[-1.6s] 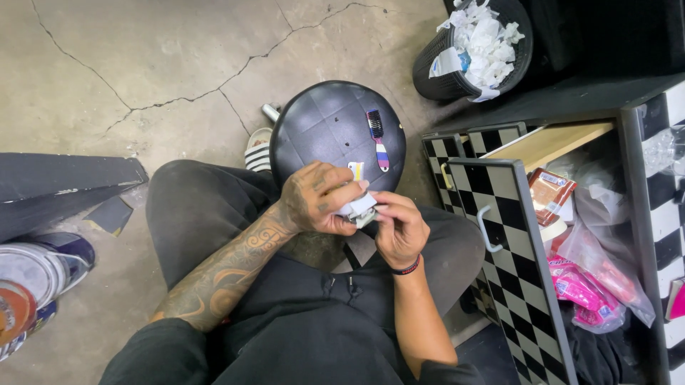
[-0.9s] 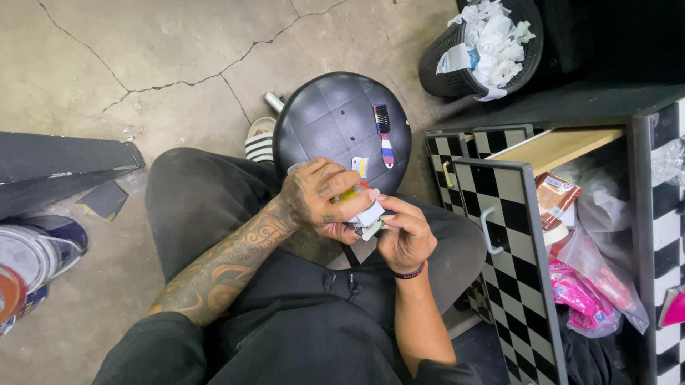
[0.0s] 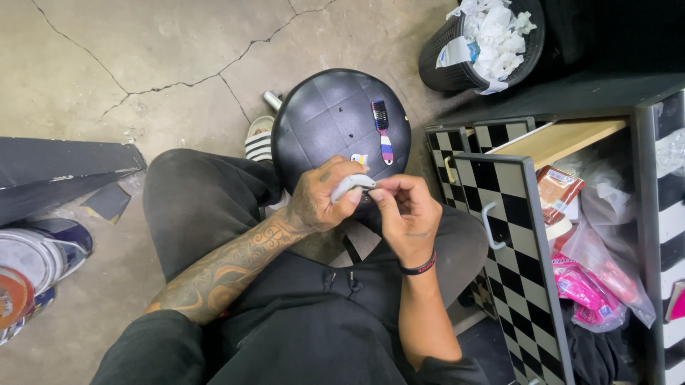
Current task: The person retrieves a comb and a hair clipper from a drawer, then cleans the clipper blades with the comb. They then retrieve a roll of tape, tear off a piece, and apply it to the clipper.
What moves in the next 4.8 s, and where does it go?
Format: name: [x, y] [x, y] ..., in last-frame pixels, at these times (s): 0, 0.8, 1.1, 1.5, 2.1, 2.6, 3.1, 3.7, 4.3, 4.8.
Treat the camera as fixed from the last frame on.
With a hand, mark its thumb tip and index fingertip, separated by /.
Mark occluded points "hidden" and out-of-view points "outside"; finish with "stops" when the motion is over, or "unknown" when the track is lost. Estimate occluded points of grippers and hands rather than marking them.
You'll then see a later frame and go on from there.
white hair clipper: [347, 188] [349, 184] [350, 185] [346, 186] [353, 197] [352, 189] [351, 186] [350, 183] [348, 182] [323, 169]
small cutter blade with green guide: [365, 194] [363, 180] [360, 180] [351, 169] [364, 179] [361, 175] [357, 173] [354, 168] [360, 183] [335, 152]
left hand: [360, 192]/[368, 171] [355, 175]/[366, 167] [354, 176]/[365, 171] [348, 171]/[359, 170] [355, 178]/[377, 171] [352, 166]/[370, 165] [353, 163]/[363, 164] [347, 158]/[361, 165] [362, 176]/[368, 166] [332, 149]/[341, 144]
right hand: [377, 187]/[385, 183] [373, 179]/[373, 173] [371, 180]/[372, 176] [363, 174]/[365, 177] [376, 183]/[379, 178] [372, 177]/[373, 165] [368, 171]/[366, 176] [363, 168]/[365, 171] [374, 183]/[371, 175] [355, 171]/[371, 157]

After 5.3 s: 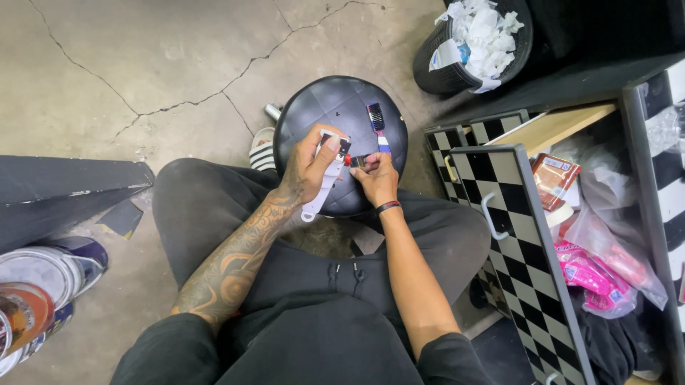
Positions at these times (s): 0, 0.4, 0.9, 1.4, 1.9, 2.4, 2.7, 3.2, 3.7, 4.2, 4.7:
white hair clipper: [326, 173] [326, 176] [329, 180] [334, 187] [333, 187] [334, 191] [335, 192] [335, 195] [336, 195] [333, 194] [337, 190]
gold metal clipper blade: [359, 161] [375, 165] [393, 167] [367, 155] [427, 161] [398, 179] [382, 161] [365, 165] [366, 169] [362, 164] [416, 161]
small cutter blade with green guide: [339, 144] [338, 136] [346, 141] [353, 150] [356, 151] [361, 159] [361, 160] [342, 158] [323, 156] [305, 154] [305, 154]
left hand: [335, 140]/[346, 141] [334, 130]/[347, 130] [329, 130]/[352, 137] [337, 136]/[357, 152] [335, 132]/[353, 164] [345, 139]/[355, 174] [347, 138]/[359, 170] [355, 138]/[365, 167] [357, 145]/[357, 174] [369, 168]/[355, 171] [364, 165]/[365, 168]
right hand: [353, 172]/[370, 161] [374, 167]/[377, 158] [393, 171]/[398, 160] [378, 154]/[378, 146] [443, 179]/[432, 150] [414, 168]/[398, 174] [390, 159]/[387, 150] [370, 157]/[365, 150] [369, 157]/[366, 147] [372, 162]/[366, 152] [419, 156]/[413, 151]

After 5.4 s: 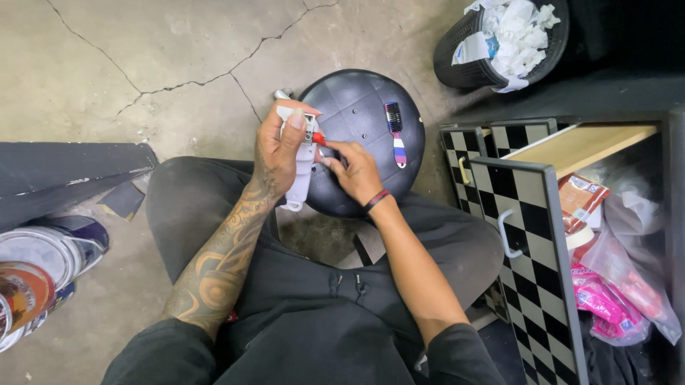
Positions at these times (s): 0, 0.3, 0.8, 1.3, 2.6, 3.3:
white hair clipper: [300, 158] [303, 162] [317, 169] [328, 185] [350, 190] [312, 159]
gold metal clipper blade: hidden hidden hidden [409, 167] hidden [385, 163]
small cutter blade with green guide: [320, 156] [339, 150] [373, 140] [367, 155] hidden [363, 157]
left hand: [299, 115]/[317, 115] [285, 116]/[325, 117] [305, 114]/[345, 128] [332, 133]/[349, 163] [369, 199]/[367, 167] [343, 125]/[324, 116]
right hand: [326, 161]/[326, 144] [327, 166]/[330, 162] [383, 141]/[378, 143] [383, 159]/[381, 149] [369, 169]/[368, 160] [374, 172]/[395, 159]

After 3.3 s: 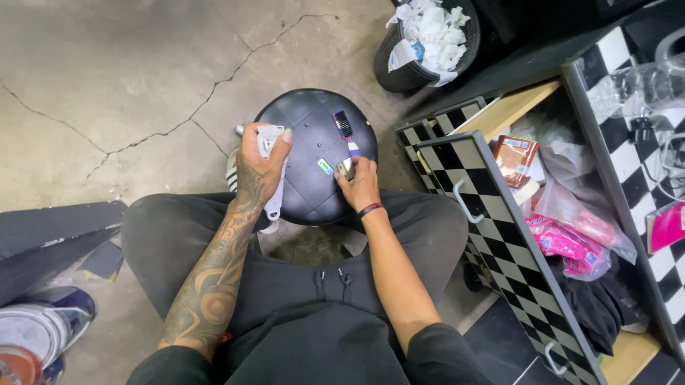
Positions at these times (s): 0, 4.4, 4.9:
white hair clipper: [273, 171] hidden [257, 159]

